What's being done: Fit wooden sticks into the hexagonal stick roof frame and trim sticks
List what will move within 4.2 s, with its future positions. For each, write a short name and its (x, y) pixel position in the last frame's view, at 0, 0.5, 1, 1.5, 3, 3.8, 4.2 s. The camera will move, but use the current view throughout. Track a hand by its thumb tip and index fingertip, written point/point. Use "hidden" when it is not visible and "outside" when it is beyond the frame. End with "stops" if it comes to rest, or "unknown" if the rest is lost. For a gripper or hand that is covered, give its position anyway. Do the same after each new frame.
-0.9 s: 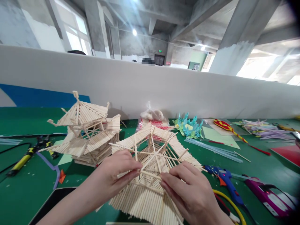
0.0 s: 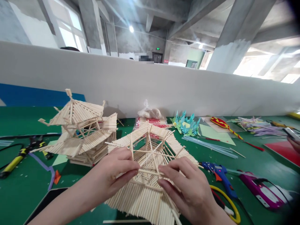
thin wooden stick: (149, 172) (154, 170) (150, 171) (151, 172) (155, 172) (165, 172) (166, 172)
left hand: (136, 168)/(139, 174) (135, 168)/(140, 173) (133, 168)/(139, 173) (133, 168)/(138, 175) (141, 171)/(148, 169) (162, 173)/(165, 175) (161, 172)/(165, 177)
right hand: (165, 180)/(160, 171) (173, 177)/(168, 166) (171, 176)/(163, 173) (171, 177)/(165, 175) (171, 177)/(166, 174) (170, 175)/(165, 172) (172, 176)/(166, 172)

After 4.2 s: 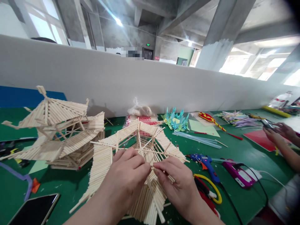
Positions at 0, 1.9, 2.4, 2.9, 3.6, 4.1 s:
thin wooden stick: (152, 167) hidden outside (194, 220) (193, 220) outside
red and yellow handled scissors: (208, 191) (202, 165) (222, 178) (228, 190) outside outside
right hand: (158, 171)/(153, 167) (214, 171)/(212, 163) (224, 184)/(216, 172) (218, 200)/(215, 183) outside outside

